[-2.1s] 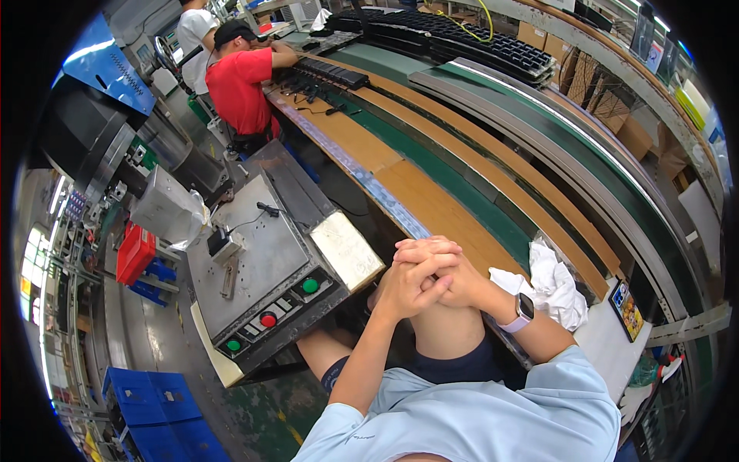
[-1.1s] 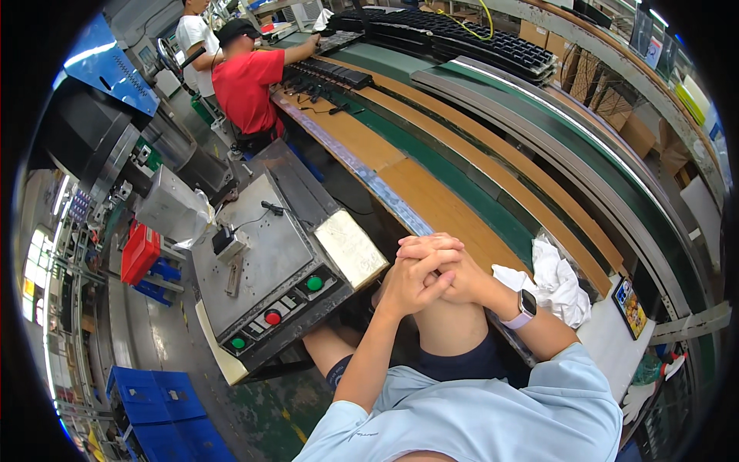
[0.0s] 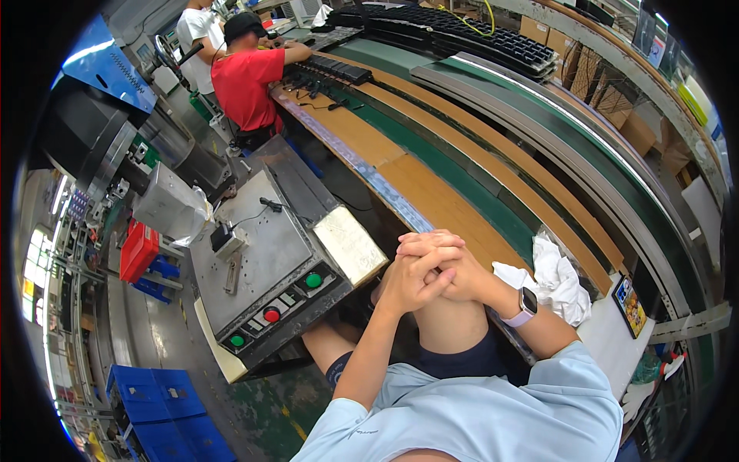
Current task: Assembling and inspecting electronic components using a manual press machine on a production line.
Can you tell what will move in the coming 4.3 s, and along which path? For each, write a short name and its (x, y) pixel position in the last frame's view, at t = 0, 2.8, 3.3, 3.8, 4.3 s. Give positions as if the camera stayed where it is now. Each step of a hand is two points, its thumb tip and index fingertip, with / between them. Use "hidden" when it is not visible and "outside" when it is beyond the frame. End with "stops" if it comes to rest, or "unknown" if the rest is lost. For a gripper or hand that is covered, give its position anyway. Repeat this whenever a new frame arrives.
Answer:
right hand: (422, 274)/(401, 258) (422, 273)/(402, 258) (423, 273)/(403, 257) (423, 273)/(401, 256) (478, 191)/(500, 151)

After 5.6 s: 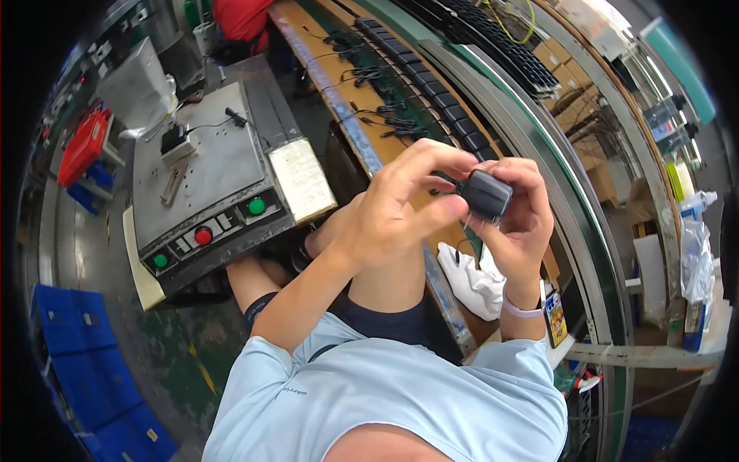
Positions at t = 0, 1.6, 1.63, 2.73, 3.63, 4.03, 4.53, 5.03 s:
black power adapter with cord: (486, 194) (542, 240) (543, 241) (597, 261) (521, 299) (514, 301) (389, 300) (322, 275)
left hand: (451, 197)/(466, 166) (472, 250)/(483, 238) (471, 251)/(483, 239) (483, 228)/(492, 219) (513, 321)/(526, 283) (531, 336)/(532, 291) (341, 203)/(397, 279) (252, 175)/(320, 241)
right hand: (469, 220)/(501, 167) (529, 249)/(550, 227) (531, 250)/(553, 228) (592, 265)/(609, 246) (495, 303)/(523, 272) (491, 321)/(508, 267) (435, 292)/(391, 251) (361, 260)/(327, 233)

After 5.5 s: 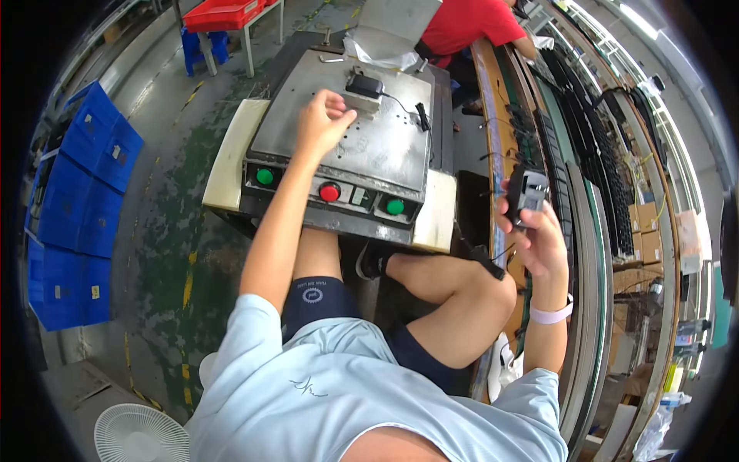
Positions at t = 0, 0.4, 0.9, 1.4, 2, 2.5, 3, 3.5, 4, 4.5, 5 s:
black power adapter with cord: (365, 85) (369, 80) (266, 206) (260, 198) (297, 183) (621, 254) hidden hidden hidden hidden hidden
black power adapter with cord: (527, 196) (492, 118) (364, 84) (363, 82) (368, 92) (368, 92) (368, 92) (362, 88) (274, 187) (263, 184) (479, 169)
black power adapter with cord: (562, 329) (562, 329) (562, 329) (562, 329) (562, 329) (562, 329) (562, 323) (618, 232) (386, 90) (364, 88) hidden
left hand: (358, 116)/(350, 103) (359, 89)/(353, 56) (271, 203)/(266, 182) (278, 200)/(264, 183) (320, 189)/(310, 162) (367, 243)/(375, 225) (376, 250)/(384, 240) (349, 93)/(343, 64) (251, 189)/(264, 160) (274, 188)/(261, 170) (373, 188)/(380, 145)
right hand: (525, 212)/(505, 186) (499, 116)/(486, 111) (366, 96)/(361, 71) (368, 101)/(358, 74) (377, 228)/(369, 171) (613, 265)/(619, 264) (547, 321)/(566, 320) (599, 235)/(614, 210) (387, 100)/(392, 74) (400, 204)/(379, 140) (470, 200)/(467, 191)

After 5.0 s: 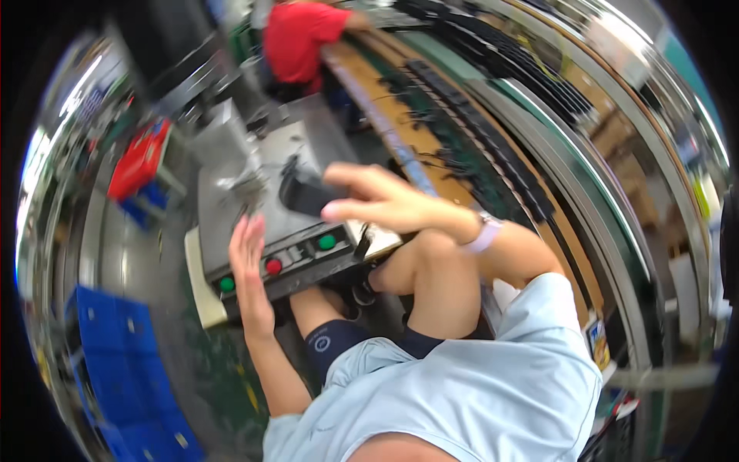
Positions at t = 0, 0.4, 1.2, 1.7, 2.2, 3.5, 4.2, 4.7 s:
black power adapter with cord: hidden hidden (249, 171) (242, 295) (228, 290) hidden hidden hidden
black power adapter with cord: (543, 214) (543, 214) (541, 98) (251, 166) (243, 171) (243, 171) (242, 294) (237, 289)
black power adapter with cord: (536, 200) (536, 200) (536, 200) hidden hidden (582, 148) (242, 170) (243, 173)
left hand: (257, 263)/(259, 220) (303, 289)/(310, 280) (245, 178)/(228, 158) (233, 290)/(229, 271) (242, 281)/(228, 274) (241, 207)/(234, 200) (228, 290)/(226, 270) (252, 283)/(236, 272)
right hand: (338, 213)/(336, 206) (589, 192)/(601, 190) (546, 119)/(551, 76) (264, 170)/(251, 150) (344, 244)/(298, 210) (572, 159)/(584, 124) (265, 172)/(248, 151) (335, 251)/(290, 216)

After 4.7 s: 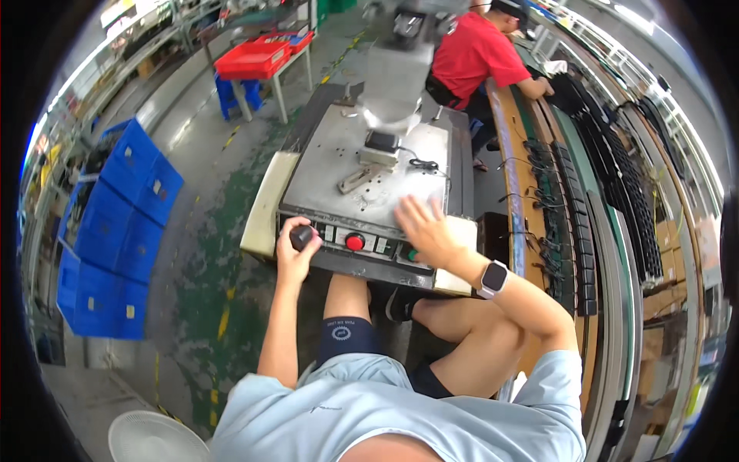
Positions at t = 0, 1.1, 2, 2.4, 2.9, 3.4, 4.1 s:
black power adapter with cord: hidden (592, 301) (501, 298) (502, 313) (468, 342) (455, 307) (476, 155)
left hand: (318, 241)/(310, 221) (402, 286)/(415, 272) (482, 309)/(496, 262) (479, 325)/(490, 272) (470, 327)/(476, 292) (437, 304)/(441, 269) (372, 149)/(371, 115)
right hand: (410, 262)/(395, 207) (581, 305)/(596, 307) (475, 295)/(497, 251) (469, 317)/(504, 276) (484, 336)/(501, 277) (447, 308)/(469, 265) (480, 156)/(476, 151)

